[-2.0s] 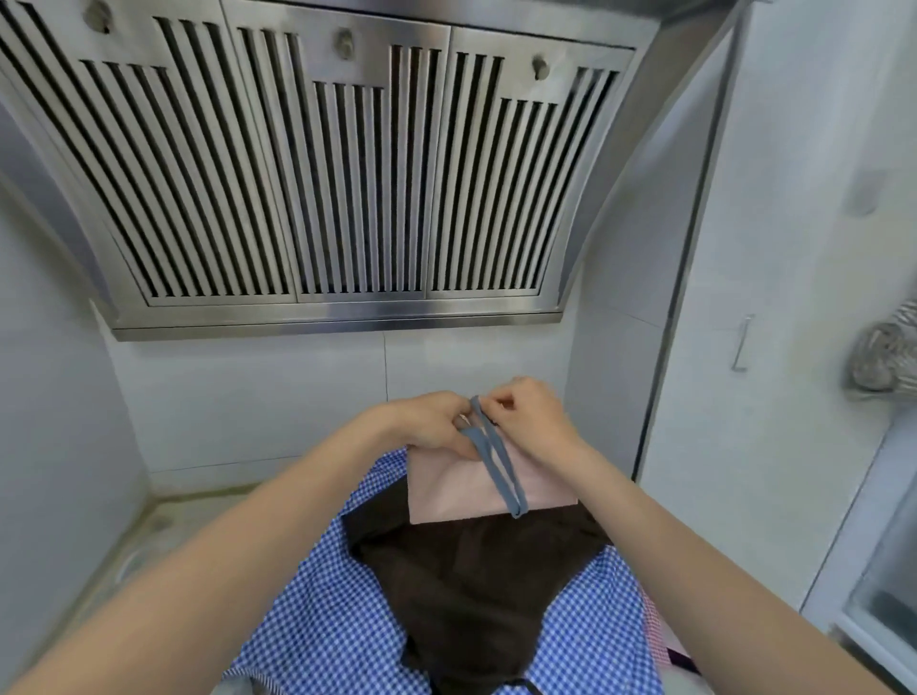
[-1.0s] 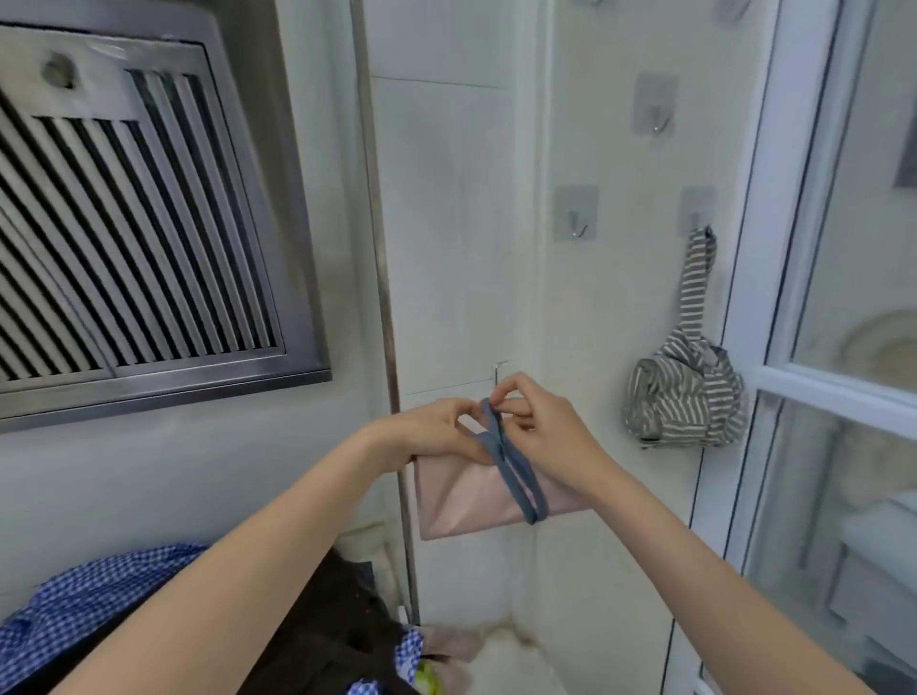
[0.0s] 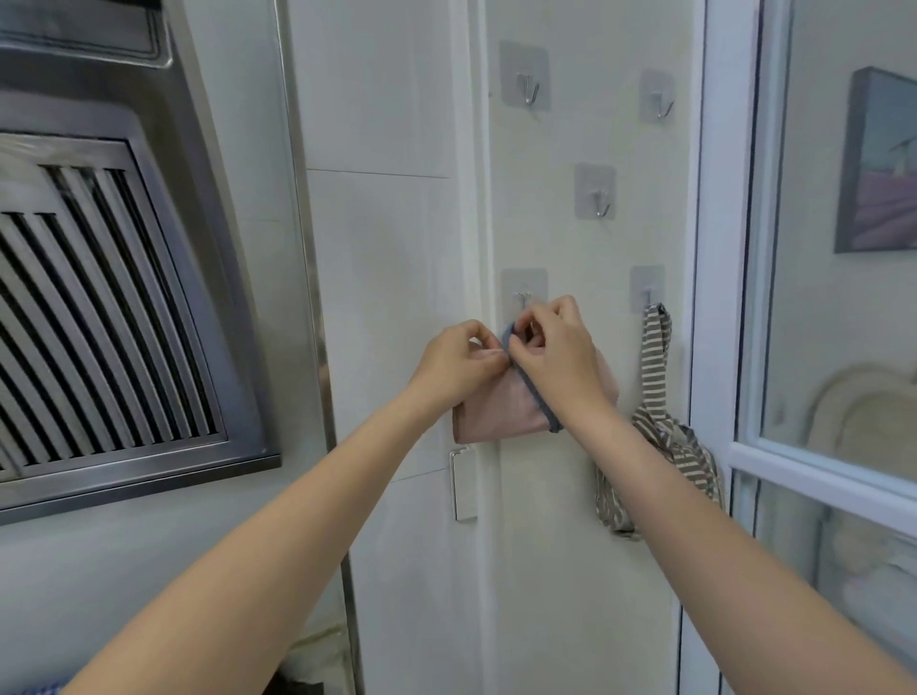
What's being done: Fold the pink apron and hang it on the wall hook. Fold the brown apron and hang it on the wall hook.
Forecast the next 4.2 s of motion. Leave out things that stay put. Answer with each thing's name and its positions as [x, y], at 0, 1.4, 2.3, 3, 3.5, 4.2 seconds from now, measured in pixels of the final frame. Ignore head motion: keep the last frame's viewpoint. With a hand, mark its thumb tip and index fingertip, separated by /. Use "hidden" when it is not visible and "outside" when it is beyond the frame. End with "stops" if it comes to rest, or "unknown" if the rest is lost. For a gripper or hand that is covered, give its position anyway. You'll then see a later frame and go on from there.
pink apron with blue strap: [523, 401] [526, 382] [489, 400] [521, 405] [554, 386] [554, 386]
brown apron: [291, 685] [291, 685] [291, 685] [291, 685] [291, 685] outside
left hand: [505, 353]/[500, 354] [536, 445]/[557, 427] [463, 411]/[452, 382] [495, 392]/[472, 369] [404, 396]/[418, 385] outside
right hand: [512, 335]/[518, 333] [593, 377]/[597, 371] [557, 390]/[557, 374] [565, 381]/[591, 365] [443, 366]/[434, 353] outside

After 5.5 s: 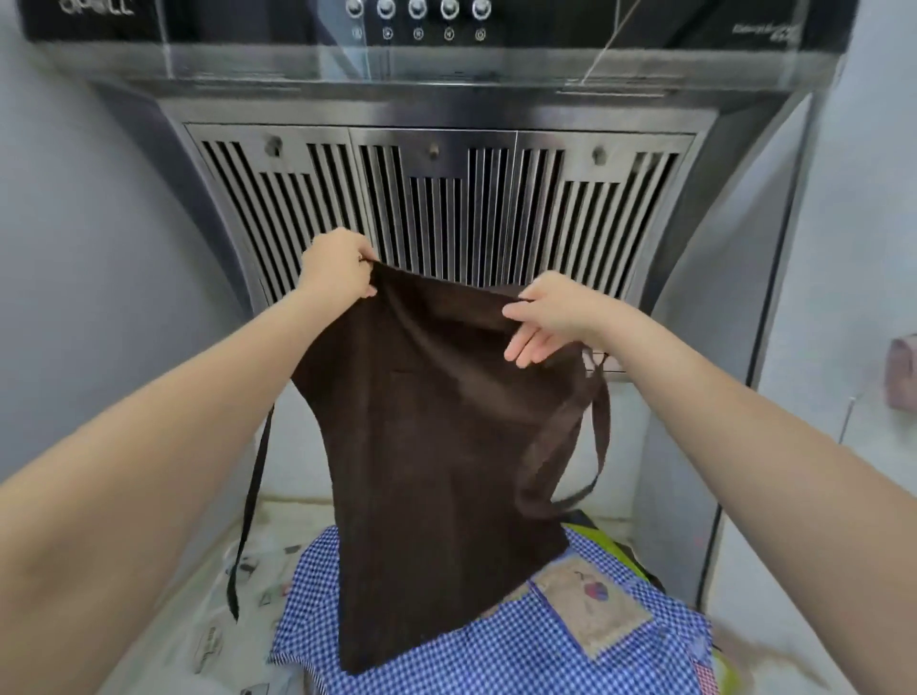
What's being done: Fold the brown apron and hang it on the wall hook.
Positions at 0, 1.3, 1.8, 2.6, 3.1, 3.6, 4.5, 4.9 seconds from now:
brown apron: [430, 437] [524, 455] [474, 553] [446, 546] [420, 593] [434, 515] [457, 614] [462, 611]
left hand: [364, 264]/[374, 264] [410, 318]/[418, 308] [403, 586]/[405, 553] [431, 614]/[436, 585] [339, 558]/[342, 574] [313, 507]/[319, 505] [362, 650]/[353, 650] [380, 642]/[378, 607]
right hand: [510, 307]/[513, 315] [414, 288]/[416, 300] [440, 507]/[438, 514] [474, 574]/[464, 579] [512, 677]/[516, 653] [521, 514]/[532, 503] [602, 678]/[594, 648] [592, 632]/[583, 617]

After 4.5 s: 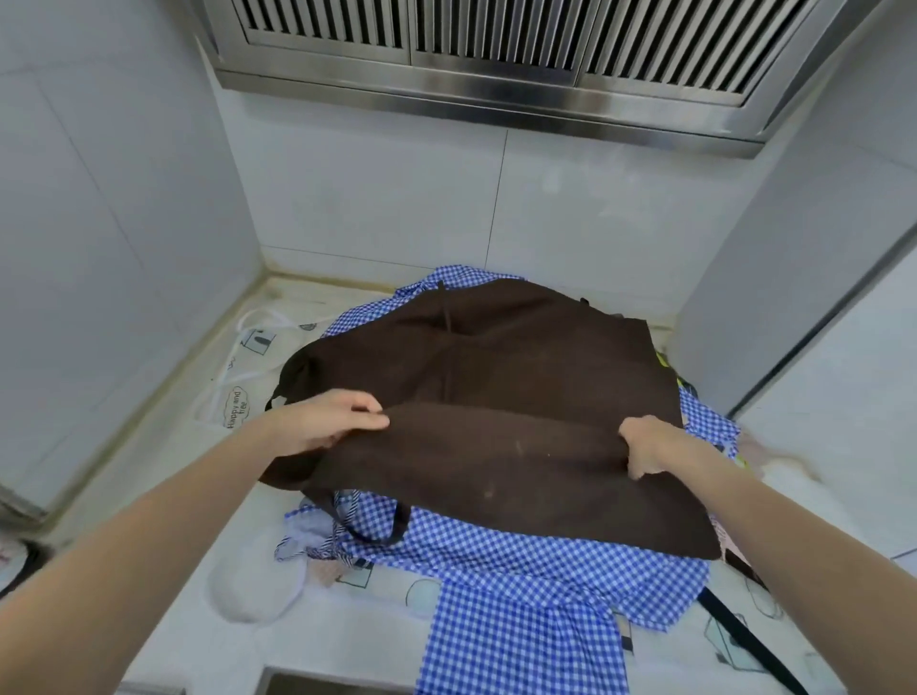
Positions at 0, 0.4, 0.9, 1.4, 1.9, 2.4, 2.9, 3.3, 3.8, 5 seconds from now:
brown apron: [494, 408] [494, 404] [507, 410] [516, 419] [536, 421] [498, 431] [518, 436] [524, 443] [513, 451] [502, 460]
left hand: [393, 432]/[383, 431] [408, 422]/[404, 390] [487, 502]/[502, 456] [494, 500]/[511, 457] [470, 471]/[470, 431] [415, 503]/[412, 493] [481, 444]/[473, 450] [466, 450]/[449, 431] [376, 527]/[376, 503] [233, 429]/[263, 425]
right hand: [632, 471]/[626, 445] [626, 430]/[617, 417] [679, 463]/[716, 476] [732, 477]/[726, 466] [516, 456]/[490, 429] [447, 304]/[438, 297] [580, 305]/[581, 295] [674, 453]/[668, 453] [417, 572]/[422, 517] [414, 568]/[424, 548]

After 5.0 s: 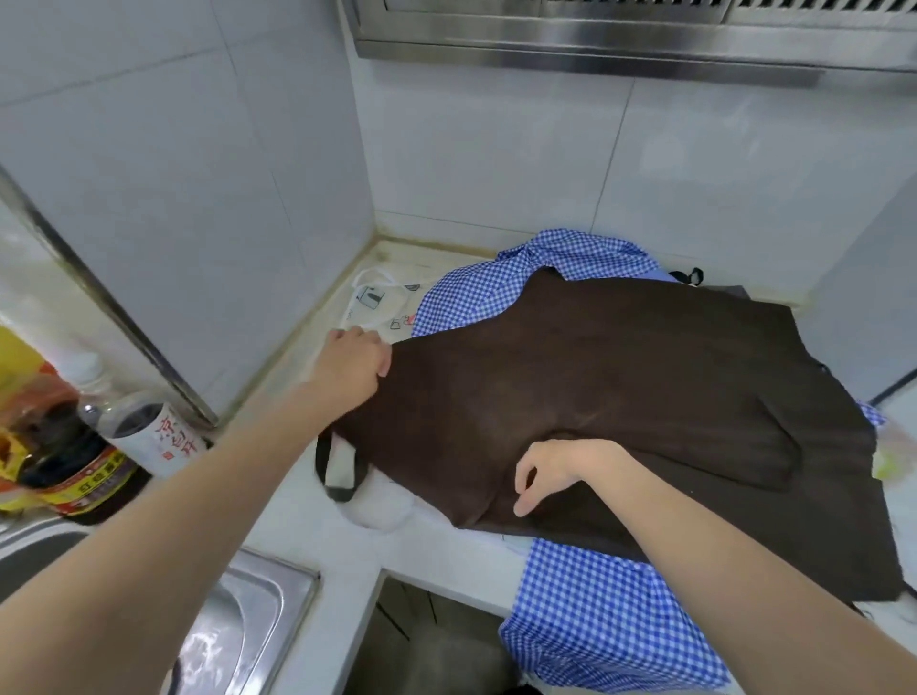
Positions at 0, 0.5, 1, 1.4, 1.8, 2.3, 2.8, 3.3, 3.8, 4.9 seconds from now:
brown apron: [609, 416] [592, 421] [603, 404] [631, 399] [617, 432] [600, 448] [592, 448] [603, 450] [598, 451] [607, 452]
left hand: [364, 362]/[386, 363] [556, 329]/[564, 314] [578, 297]/[589, 269] [631, 265]/[637, 257] [603, 351]/[617, 334] [571, 388]/[580, 366] [569, 418]/[564, 423] [578, 437]/[587, 419] [569, 433]/[566, 428] [548, 335]/[546, 329]
right hand: [515, 505]/[522, 491] [650, 360]/[641, 355] [663, 320]/[662, 276] [710, 288]/[698, 284] [786, 343]/[787, 332] [741, 413]/[741, 402] [617, 380]/[604, 376] [752, 449]/[777, 434] [812, 402]/[823, 410] [770, 358]/[766, 352]

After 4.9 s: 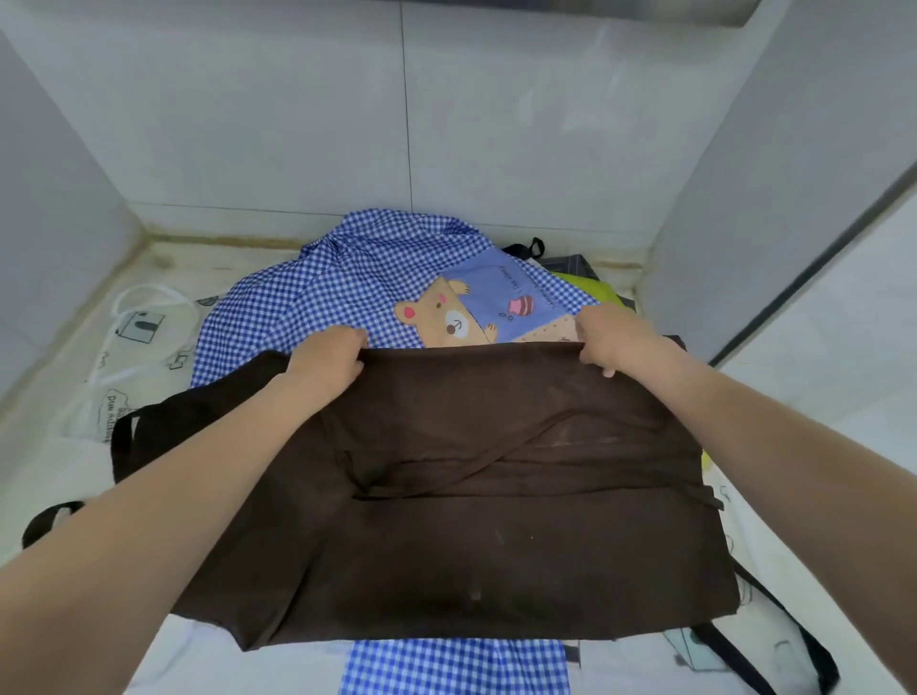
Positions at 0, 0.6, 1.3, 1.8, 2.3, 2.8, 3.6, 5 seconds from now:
brown apron: [437, 494] [431, 558] [430, 566] [436, 578] [432, 585] [445, 575] [452, 583] [295, 535]
left hand: [358, 356]/[358, 347] [351, 547]/[349, 523] [350, 642]/[332, 636] [349, 640]/[334, 651] [418, 616]/[427, 571] [431, 624]/[465, 512] [255, 566]/[250, 497] [283, 558]/[288, 509]
right hand: [600, 350]/[592, 348] [653, 511]/[642, 484] [633, 602]/[618, 578] [601, 628]/[607, 649] [597, 688]/outside [571, 649]/[554, 514] [410, 630]/[376, 508] [347, 536]/[340, 482]

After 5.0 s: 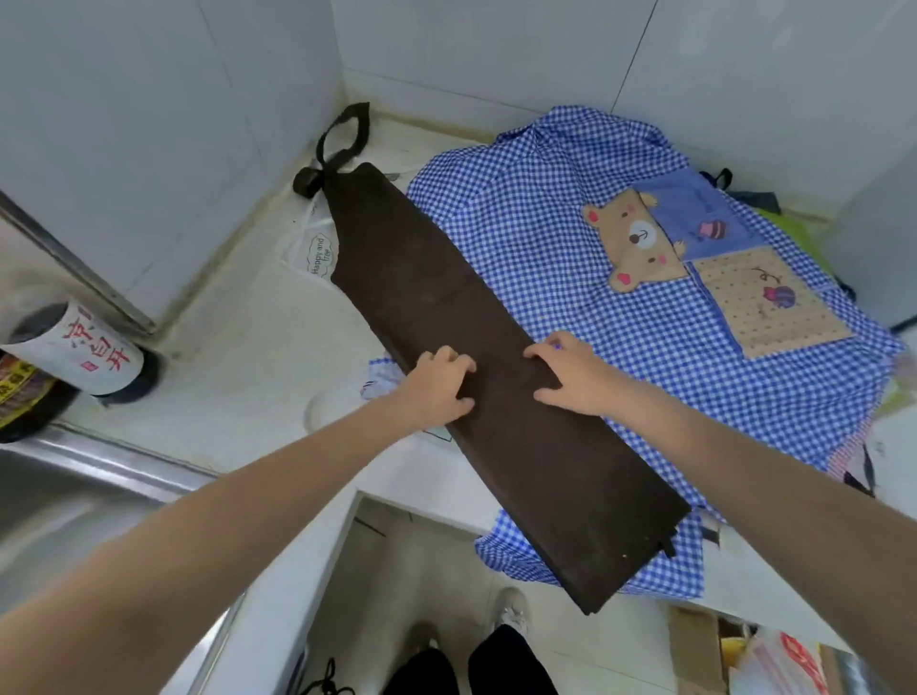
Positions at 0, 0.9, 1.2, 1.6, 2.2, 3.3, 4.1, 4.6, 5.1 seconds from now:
brown apron: [480, 380] [518, 412] [518, 412] [503, 388] [489, 371] [470, 364] [470, 366] [456, 339] [444, 334]
left hand: [470, 394]/[472, 360] [517, 598]/[524, 554] [548, 586]/[544, 553] [524, 502]/[536, 546] [604, 547]/[560, 460] [444, 479]/[438, 489] [492, 502]/[463, 433] [426, 428]/[417, 441] [439, 430]/[454, 380]
right hand: [530, 389]/[522, 346] [665, 493]/[639, 511] [657, 483]/[638, 489] [620, 430]/[654, 457] [617, 427]/[595, 393] [548, 421]/[558, 433] [563, 473]/[525, 407] [529, 388]/[542, 410] [531, 378]/[516, 347]

